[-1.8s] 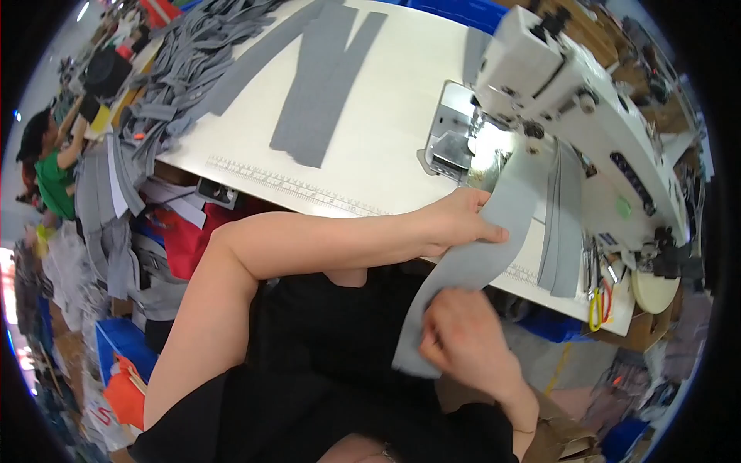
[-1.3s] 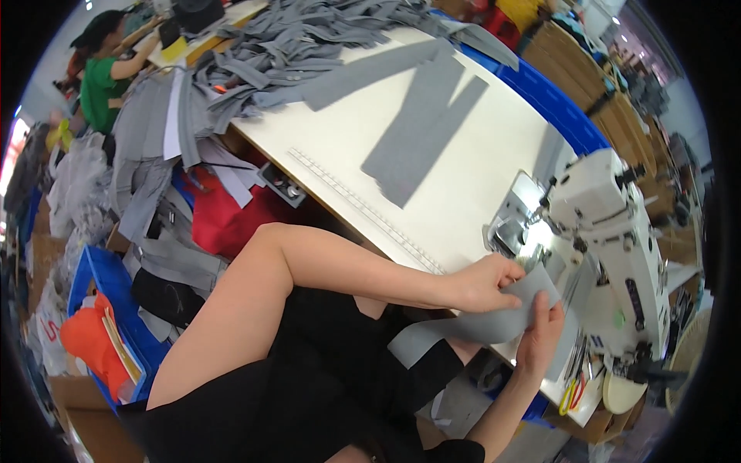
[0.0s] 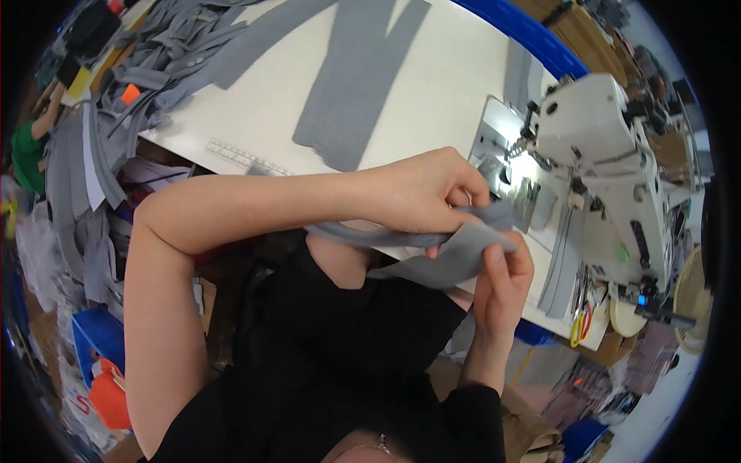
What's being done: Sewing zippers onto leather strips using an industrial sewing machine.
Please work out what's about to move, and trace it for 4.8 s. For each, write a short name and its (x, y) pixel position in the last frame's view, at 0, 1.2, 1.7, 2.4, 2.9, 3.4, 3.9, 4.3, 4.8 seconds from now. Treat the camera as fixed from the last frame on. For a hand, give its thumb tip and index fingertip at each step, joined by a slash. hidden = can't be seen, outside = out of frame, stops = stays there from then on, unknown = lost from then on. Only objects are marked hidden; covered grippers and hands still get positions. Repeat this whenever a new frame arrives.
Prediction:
wide light grey lining strip: (446, 266) (473, 348) (534, 404) (573, 440) (565, 461) (565, 433) (541, 329) (515, 277) (518, 262)
grey zipper with metal pulls: (388, 238) (500, 161) (500, 386) (579, 420) (573, 436) (553, 414) (523, 313) (494, 262) (496, 249)
left hand: (475, 240)/(474, 236) (531, 218)/(466, 391) (470, 347)/(489, 324) (517, 299)/(504, 299) (534, 291)/(533, 275) (532, 268)/(534, 252) (504, 237)/(500, 212) (481, 222)/(476, 180) (477, 232)/(477, 191)
right hand: (490, 252)/(486, 241) (463, 355)/(463, 348) (538, 339)/(544, 333) (576, 314)/(574, 300) (565, 294)/(567, 278) (555, 275)/(558, 263) (526, 223)/(526, 223) (501, 186)/(508, 196) (506, 167)/(511, 163)

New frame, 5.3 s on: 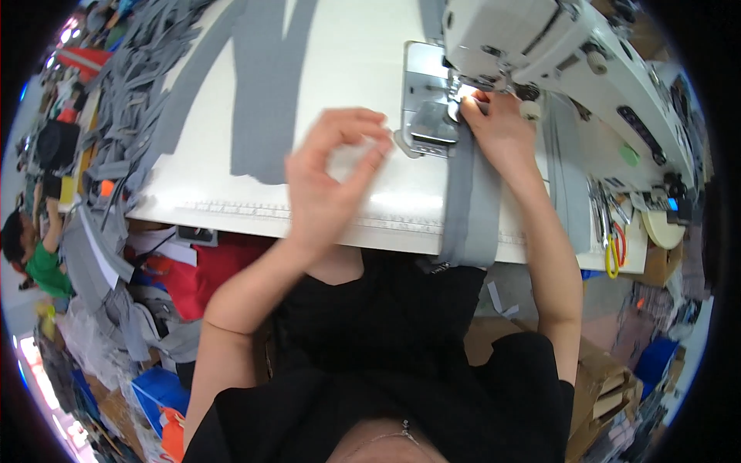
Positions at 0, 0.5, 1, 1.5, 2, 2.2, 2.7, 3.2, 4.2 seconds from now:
wide light grey lining strip: (484, 214) (478, 246) stops
grey zipper with metal pulls: (457, 203) (477, 213) stops
narrow dark grey fabric strip: (286, 81) (290, 78) (290, 76) (288, 80) (393, 159) (379, 211) (468, 238) (458, 235) (441, 198)
left hand: (383, 148)/(381, 135) (297, 93)/(273, 83) (294, 88)/(277, 83) (289, 85)/(279, 83) (402, 110)/(410, 120) (372, 73)/(384, 87) (474, 188)/(473, 191) (479, 184)/(480, 182) (437, 117)/(433, 107)
right hand: (465, 105)/(477, 102) (491, 140)/(513, 113) (455, 170)/(475, 130) (422, 190)/(438, 148) (406, 233)/(416, 183) (424, 335)/(419, 300) (475, 221)/(496, 206) (469, 206)/(482, 198) (448, 167)/(451, 166)

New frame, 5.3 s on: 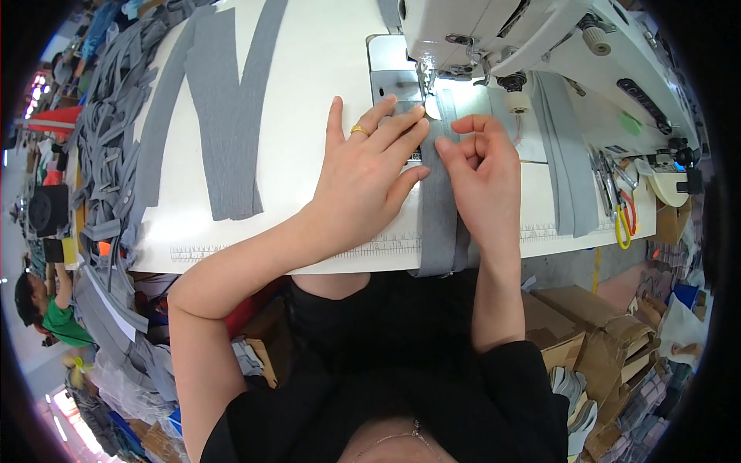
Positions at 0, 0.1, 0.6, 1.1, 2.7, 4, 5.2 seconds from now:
grey zipper with metal pulls: (461, 237) (461, 237) (461, 237) (461, 237) (461, 237) (450, 207) (453, 247)
narrow dark grey fabric strip: (437, 199) (436, 199) (437, 199) (438, 194) (428, 195) (389, 256) (416, 228)
left hand: (417, 168)/(422, 128) (416, 165)/(420, 121) (421, 157)/(419, 114) (414, 99)/(400, 94) (415, 133)/(414, 117) (375, 224)/(394, 232) (429, 282)/(434, 267)
right hand: (442, 140)/(455, 132) (439, 135)/(455, 133) (435, 139)/(447, 137) (433, 140)/(442, 134) (441, 124)/(448, 133) (436, 277)/(450, 270) (437, 322)/(440, 328)

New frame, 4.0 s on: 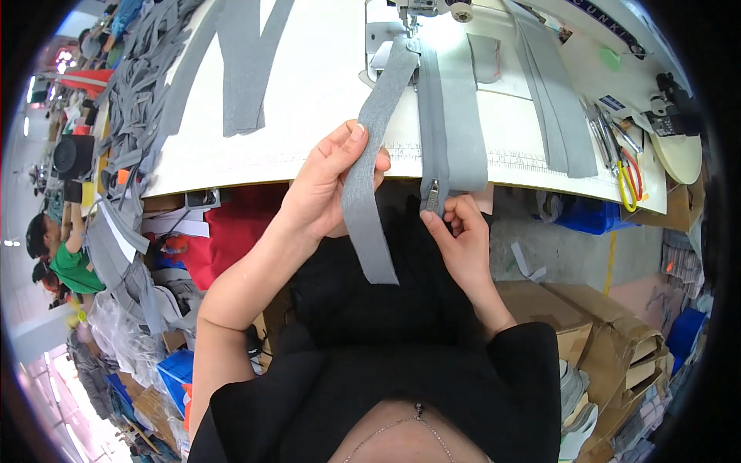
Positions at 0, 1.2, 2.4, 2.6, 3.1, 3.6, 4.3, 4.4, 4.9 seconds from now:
wide light grey lining strip: (465, 133) (465, 133) (465, 133) (465, 133) (460, 215) (462, 237) (464, 187) (463, 182) (458, 190)
grey zipper with metal pulls: (432, 127) (433, 160) (434, 180) (433, 175) (435, 211) (438, 227) (427, 174) (427, 169) (424, 181)
narrow dark grey fabric strip: (366, 156) (407, 160) (399, 174) (397, 178) (406, 210) (406, 219) (331, 161) (324, 154) (392, 157)
left hand: (353, 122)/(372, 136) (419, 216)/(426, 205) (416, 217)/(420, 222) (412, 218)/(417, 221) (431, 264)/(426, 257) (432, 276)/(431, 268) (362, 173)/(337, 146) (347, 160)/(320, 131) (383, 121)/(404, 85)
right hand: (426, 213)/(442, 209) (425, 258)/(429, 269) (423, 264)/(431, 273) (425, 261)/(434, 269) (428, 283)/(442, 292) (433, 309)/(434, 300) (422, 314)/(417, 309) stops

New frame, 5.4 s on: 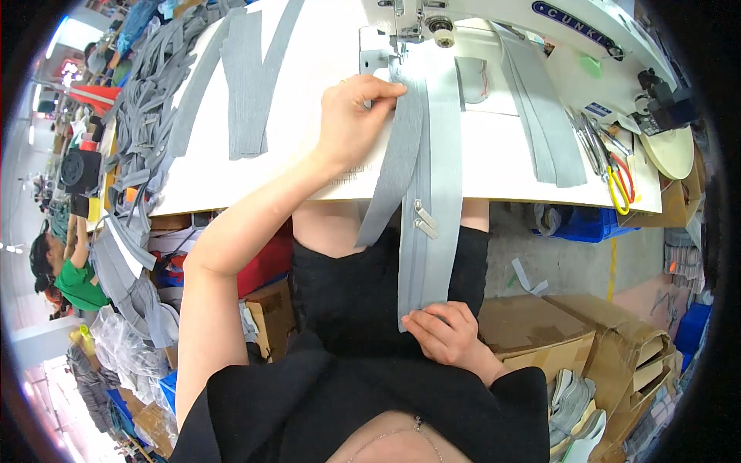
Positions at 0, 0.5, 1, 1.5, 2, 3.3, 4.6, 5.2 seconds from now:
wide light grey lining strip: (446, 185) (448, 172) (448, 170) (446, 172) (450, 177) (451, 164) (442, 125) (438, 102)
grey zipper with metal pulls: (419, 191) (423, 186) (425, 181) (423, 186) (424, 183) (428, 179) (418, 146) (418, 128)
narrow dark grey fabric strip: (401, 156) (403, 152) (400, 151) (398, 144) (384, 135) (414, 144) (393, 144) (404, 125)
left hand: (386, 99)/(401, 90) (396, 109)/(405, 99) (393, 122)/(415, 110) (388, 109)/(399, 103) (383, 93)/(393, 85) (396, 106)/(402, 98) (394, 101)/(405, 87) (393, 103)/(407, 86)
right hand: (417, 328)/(409, 319) (414, 325)/(405, 318) (417, 318)/(408, 307) (416, 320)/(407, 307) (432, 322)/(422, 311) (416, 317)/(407, 308) (412, 255)/(405, 240) (411, 219)/(408, 203)

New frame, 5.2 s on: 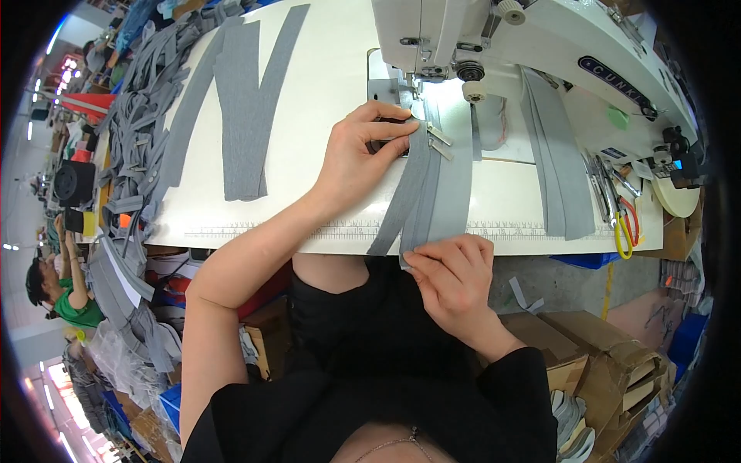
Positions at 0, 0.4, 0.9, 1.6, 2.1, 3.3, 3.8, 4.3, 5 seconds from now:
wide light grey lining strip: (456, 156) (456, 159) (452, 185) (452, 185) (454, 185) (460, 165) (457, 160) (457, 146) (459, 131)
grey zipper with metal pulls: (428, 174) (431, 172) (432, 187) (434, 181) (435, 189) (439, 169) (437, 166) (436, 154) (437, 143)
narrow dark grey fabric strip: (413, 168) (422, 167) (422, 182) (425, 176) (420, 148) (415, 178) (415, 177) (416, 170) (420, 147)
left hand: (403, 142)/(419, 124) (408, 159)/(427, 140) (403, 171)/(427, 164) (407, 170)/(422, 162) (420, 164)/(425, 143) (389, 152)/(405, 129) (405, 150)/(414, 137) (402, 146)/(420, 127) (404, 142)/(425, 126)
right hand: (416, 271)/(414, 258) (417, 267)/(417, 252) (454, 145)/(464, 136) (460, 119)/(473, 91) (443, 263)/(434, 241) (444, 271)/(437, 256) (438, 269)/(431, 256) (440, 254)/(432, 238) (443, 211)/(433, 191)

